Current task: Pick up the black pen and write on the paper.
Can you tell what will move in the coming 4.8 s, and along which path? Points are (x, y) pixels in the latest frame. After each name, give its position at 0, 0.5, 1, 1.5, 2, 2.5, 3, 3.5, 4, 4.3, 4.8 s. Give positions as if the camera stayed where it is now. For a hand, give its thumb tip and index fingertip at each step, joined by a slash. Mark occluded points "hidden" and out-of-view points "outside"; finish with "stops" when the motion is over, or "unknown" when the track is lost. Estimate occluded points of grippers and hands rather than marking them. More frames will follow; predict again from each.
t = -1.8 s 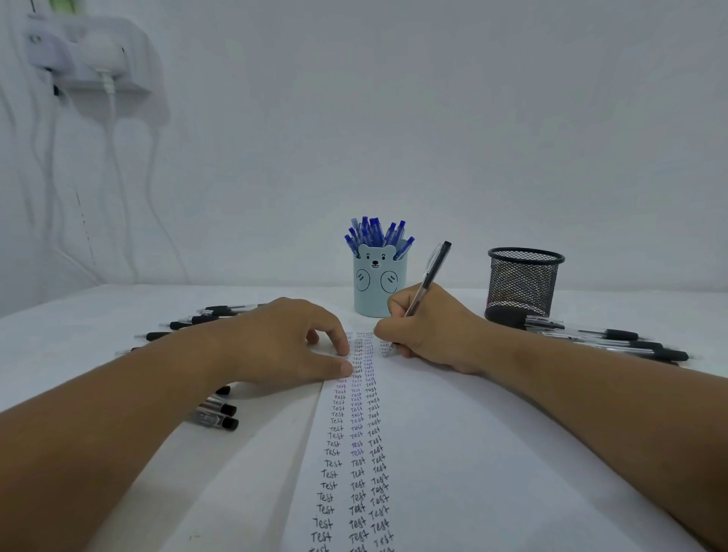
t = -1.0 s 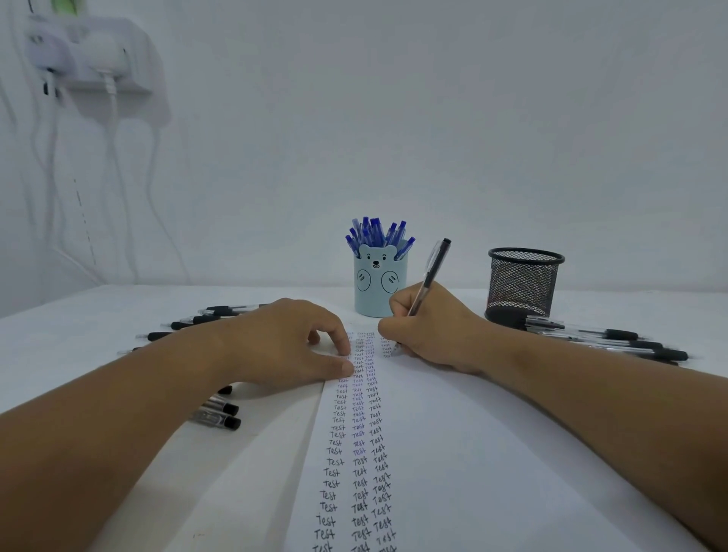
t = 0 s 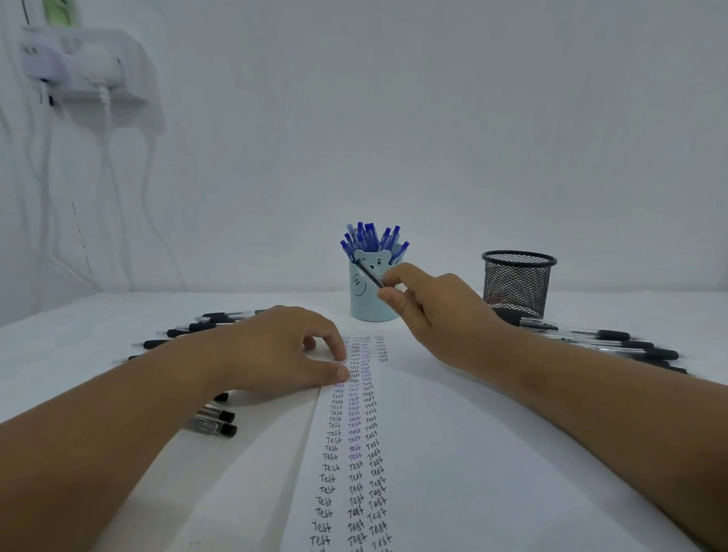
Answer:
black pen with clear barrel: (389, 293) (389, 305) (558, 325) hidden hidden hidden hidden hidden hidden hidden hidden
black pen with clear barrel: hidden hidden hidden hidden hidden (250, 322) (248, 289) (300, 295) (421, 297) (433, 297) (415, 301)
left hand: (352, 371)/(345, 361) (354, 362)/(354, 347) (376, 337)/(332, 361) (355, 333)/(359, 339) (275, 345)/(274, 333) (279, 331)/(269, 320) (203, 244)/(218, 259) (259, 254)/(267, 263) (336, 283)/(342, 282) (358, 374)/(357, 354) (357, 371)/(360, 355)
right hand: (384, 287)/(386, 287) (382, 300)/(382, 306) (556, 310)/(532, 320) (473, 321)/(456, 323) (356, 340)/(383, 350) (358, 338)/(381, 351) (361, 341)/(384, 351) (339, 322)/(354, 299) (391, 298)/(398, 311) (368, 305)/(394, 320) (375, 337)/(401, 331)

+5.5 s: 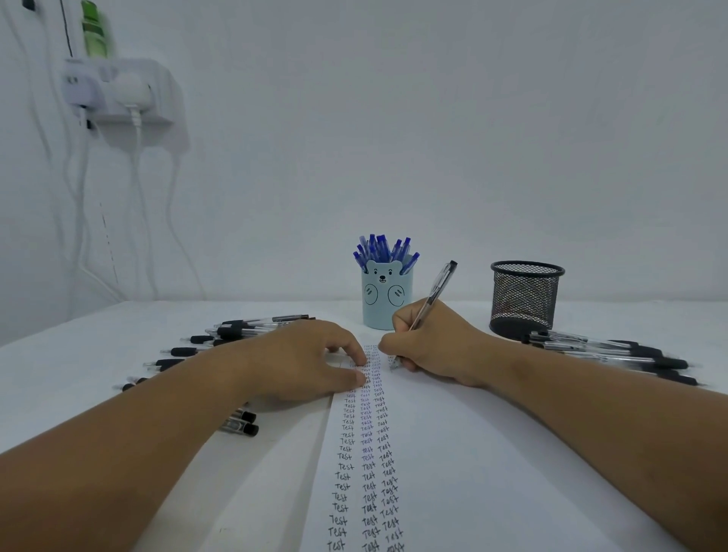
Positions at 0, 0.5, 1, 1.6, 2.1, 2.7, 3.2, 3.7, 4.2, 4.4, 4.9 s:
black pen with clear barrel: (423, 313) (425, 312) (424, 312) (425, 310) (426, 311) (429, 310) (402, 290) (422, 302) (564, 325) (578, 328) (582, 330)
left hand: (372, 379)/(374, 362) (369, 375)/(370, 362) (368, 375)/(369, 363) (368, 376)/(370, 363) (367, 375)/(368, 363) (367, 375)/(368, 363) (367, 374)/(368, 363) (356, 353)/(364, 351) (377, 351)/(381, 357) (376, 349)/(380, 352) (364, 333)/(369, 340)
right hand: (387, 345)/(410, 342) (388, 343)/(412, 341) (388, 345)/(413, 342) (389, 344)/(416, 340) (391, 344)/(416, 339) (385, 333)/(415, 338) (393, 288)/(397, 296) (412, 302)/(413, 308) (555, 303)/(546, 311) (569, 318)/(575, 313) (496, 291)/(513, 292)

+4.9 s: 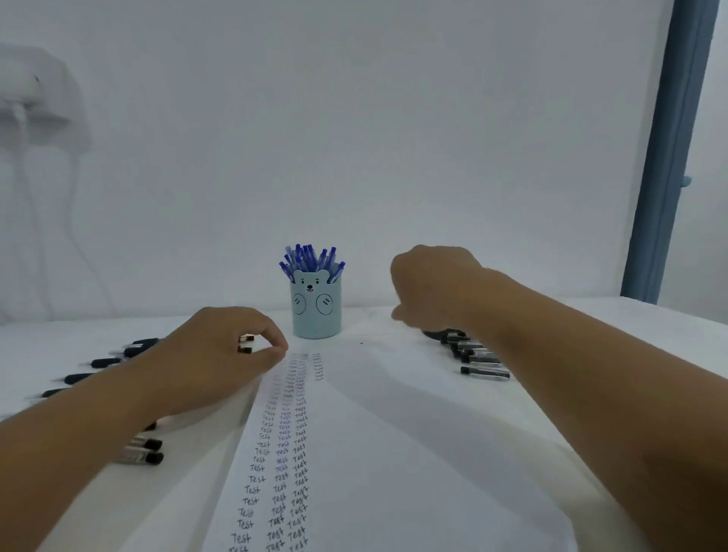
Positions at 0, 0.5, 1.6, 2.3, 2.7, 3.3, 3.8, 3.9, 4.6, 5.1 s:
black pen with clear barrel: hidden (170, 366) (206, 313) (362, 317) (345, 322) stops
left hand: (282, 346)/(287, 353) (199, 370)/(208, 363) (153, 270)/(168, 286) (289, 386)/(288, 383) (290, 397)/(288, 390) stops
right hand: (409, 298)/(421, 298) (294, 368)/(315, 373) (293, 327)/(293, 321) (313, 337)/(327, 342) (305, 358)/(328, 355) (310, 363)/(325, 364) (309, 362)/(325, 362) stops

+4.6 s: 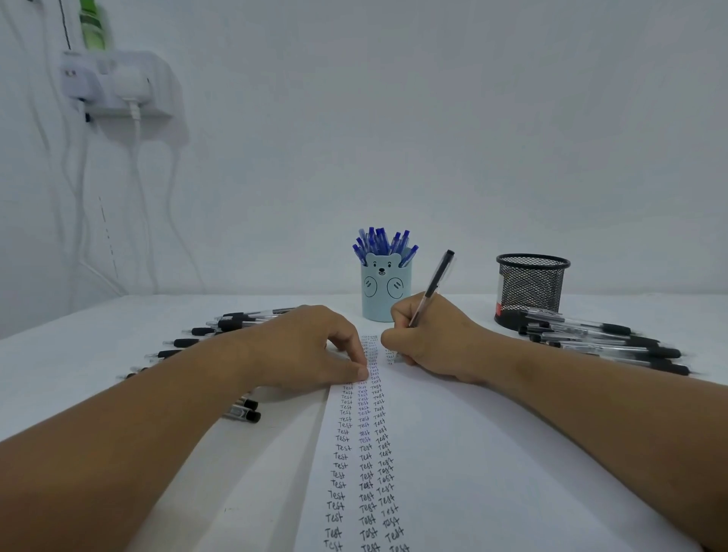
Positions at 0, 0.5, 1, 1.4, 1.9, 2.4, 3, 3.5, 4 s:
black pen with clear barrel: (424, 303) (423, 303) (423, 303) (422, 305) (422, 275) (403, 284) (416, 299) (537, 319) hidden
right hand: (390, 339)/(407, 341) (389, 338)/(408, 339) (389, 337)/(412, 338) (388, 336)/(414, 337) (402, 268)/(407, 278) (399, 283)/(400, 303) (407, 300)/(398, 292) (541, 309)/(534, 308) (548, 291)/(536, 289)

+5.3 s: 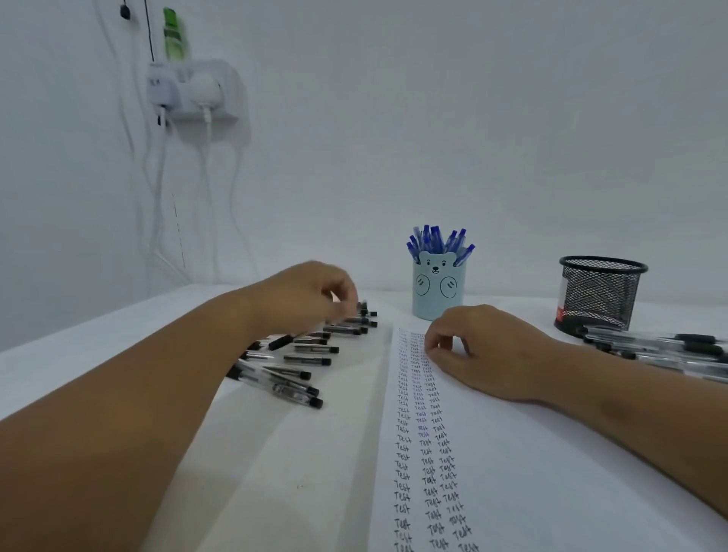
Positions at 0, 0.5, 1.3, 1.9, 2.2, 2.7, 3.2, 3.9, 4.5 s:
black pen with clear barrel: (307, 328) (336, 282) (459, 282) (486, 304) stops
left hand: (352, 307)/(351, 310) (308, 235)/(306, 245) (390, 249)/(408, 265) (424, 371)/(425, 361) stops
right hand: (432, 348)/(428, 354) (429, 349)/(426, 354) (458, 306)/(465, 315) (438, 344)/(468, 340) stops

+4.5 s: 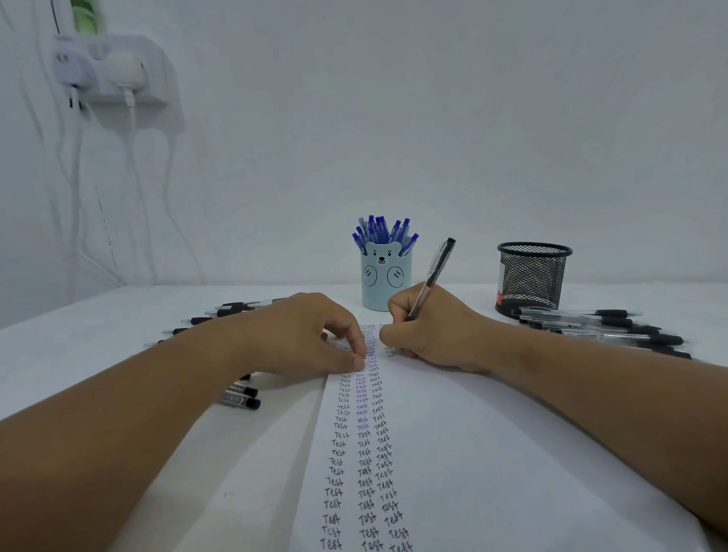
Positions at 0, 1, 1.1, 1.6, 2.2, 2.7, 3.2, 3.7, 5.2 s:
black pen with clear barrel: (424, 293) (432, 289) (441, 277) (416, 263) (450, 279) (580, 307) hidden hidden hidden
black pen with clear barrel: hidden hidden hidden hidden hidden hidden hidden (226, 343) (309, 283)
left hand: (369, 363)/(371, 356) (370, 363)/(370, 354) (368, 362)/(369, 355) (367, 362)/(369, 355) (369, 352)/(363, 353) (372, 355)/(374, 346) (374, 355)/(375, 350) (283, 349)/(288, 341) (265, 234)/(282, 253)
right hand: (386, 334)/(411, 333) (379, 312)/(412, 325) (396, 275)/(421, 313) (407, 264)/(403, 276) (455, 275)/(430, 274) (555, 282)/(556, 280) (492, 281)/(468, 287) (375, 336)/(368, 341) (345, 321)/(348, 308)

